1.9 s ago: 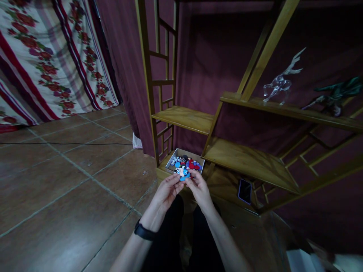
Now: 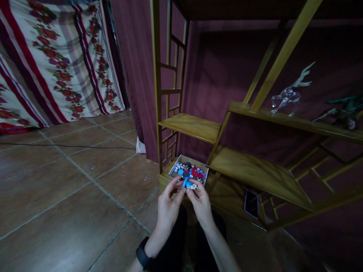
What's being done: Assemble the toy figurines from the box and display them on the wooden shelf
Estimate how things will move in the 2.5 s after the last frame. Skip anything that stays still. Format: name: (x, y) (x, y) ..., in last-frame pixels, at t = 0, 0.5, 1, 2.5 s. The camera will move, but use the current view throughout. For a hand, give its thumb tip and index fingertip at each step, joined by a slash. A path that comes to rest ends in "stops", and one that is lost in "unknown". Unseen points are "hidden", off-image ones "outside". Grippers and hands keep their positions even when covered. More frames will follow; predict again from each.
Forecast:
white figurine on blue base: (189, 184) (190, 183) (191, 185) (207, 186)
left hand: (186, 190)/(181, 178) (187, 188)/(182, 177) (192, 192)/(189, 186) (208, 193)/(202, 182)
right hand: (189, 190)/(190, 182) (191, 190)/(192, 182) (197, 191)/(197, 184) (210, 190)/(209, 185)

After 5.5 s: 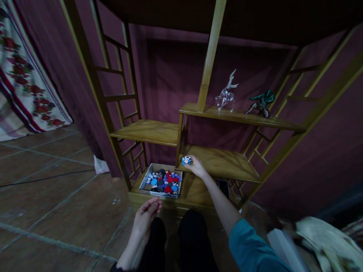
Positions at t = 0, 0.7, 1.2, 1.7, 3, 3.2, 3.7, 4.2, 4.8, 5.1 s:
round blue figurine base: (154, 181) (154, 181) (154, 181) (154, 181) (154, 181) (154, 181) (154, 181) (156, 174) (140, 173) (139, 173)
left hand: (160, 205)/(158, 199) (149, 220)/(147, 213) (144, 232)/(141, 223) (146, 220)/(144, 213) (146, 174)/(145, 173) (144, 173)/(144, 171) (142, 172)/(142, 170) (143, 171)/(144, 170) (139, 171)/(138, 171) (138, 171)/(138, 170)
right hand: (185, 165)/(187, 158) (186, 165)/(187, 157) (187, 165)/(188, 157) (186, 165)/(188, 156) (191, 171)/(193, 164) (168, 192)/(164, 186) (154, 185)/(151, 180) (156, 172)/(155, 175) (156, 184)/(153, 185) (155, 186)/(152, 186)

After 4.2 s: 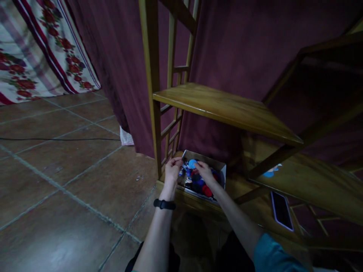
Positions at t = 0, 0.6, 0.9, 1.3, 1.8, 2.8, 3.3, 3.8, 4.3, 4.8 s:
round blue figurine base: (192, 164) (178, 161) (176, 161) (180, 161) (183, 160) (189, 160) stops
left hand: (184, 161)/(182, 159) (178, 160)/(176, 159) (176, 159)/(175, 158) (179, 161)/(178, 158) (181, 161)/(180, 160) (187, 161)/(186, 160) (191, 161)/(189, 161) (192, 162)/(190, 161) (192, 163)/(188, 161) (190, 164)/(188, 163)
right hand: (195, 163)/(192, 165) (193, 178)/(189, 178) (192, 181)/(187, 179) unknown

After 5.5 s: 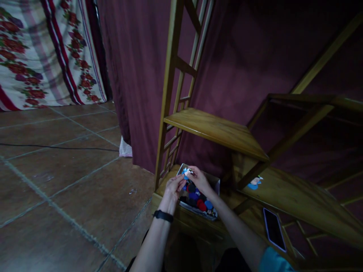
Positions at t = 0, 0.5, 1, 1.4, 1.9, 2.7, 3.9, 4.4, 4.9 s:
round blue figurine base: (185, 176) (186, 177) (186, 178) (187, 176) (190, 174) (192, 174) (194, 177) (195, 179) (194, 181)
small white and black figurine: (188, 172) (188, 172) (188, 173) (189, 172) (191, 171) (193, 170) (195, 173) (200, 178) (199, 179)
left hand: (185, 176)/(183, 176) (185, 176)/(184, 175) (185, 178)/(183, 177) (185, 178)/(183, 175) (190, 178)/(188, 172) (193, 178)/(190, 172) (195, 182)/(194, 175) (199, 187)/(195, 175) (198, 189)/(195, 178)
right hand: (188, 175)/(187, 169) (188, 176)/(186, 175) (188, 176)/(186, 175) (187, 179)/(186, 174) (190, 179)/(188, 173) (192, 180)/(190, 173) (194, 183)/(191, 176) (199, 184)/(199, 176) (196, 182)/(197, 179)

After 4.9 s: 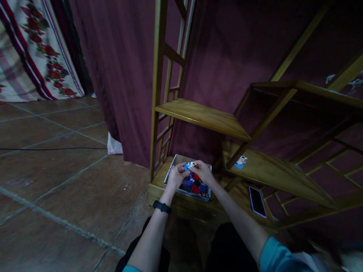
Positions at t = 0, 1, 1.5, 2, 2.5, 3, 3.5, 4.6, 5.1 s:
round blue figurine base: (187, 168) (189, 169) (188, 172) (189, 173) (191, 176) (193, 192) (199, 216) (207, 226) (207, 229)
small white and black figurine: (192, 165) (192, 166) (190, 166) (190, 167) (190, 171) (192, 185) (196, 208) (212, 232) (207, 219)
left hand: (191, 173)/(188, 164) (189, 173)/(190, 168) (186, 169)/(188, 167) (187, 171)/(187, 168) (189, 174)/(188, 170) (190, 191)/(189, 189) (195, 213)/(196, 212) (209, 236)/(202, 221) (204, 229)/(200, 216)
right hand: (190, 168)/(190, 165) (190, 171)/(190, 168) (191, 170)/(189, 168) (192, 169)/(189, 169) (196, 172)/(194, 168) (199, 188)/(196, 185) (204, 214)/(201, 208) (211, 233)/(210, 221) (211, 229)/(206, 217)

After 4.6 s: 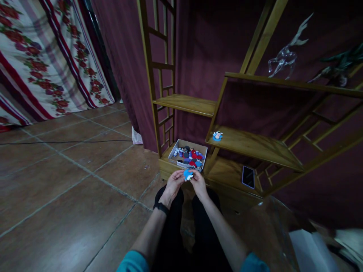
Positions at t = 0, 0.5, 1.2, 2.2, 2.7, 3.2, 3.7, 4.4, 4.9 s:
small white and black figurine: (189, 178) (187, 171) (188, 171) (190, 171) (189, 170) (188, 173) (185, 170) stops

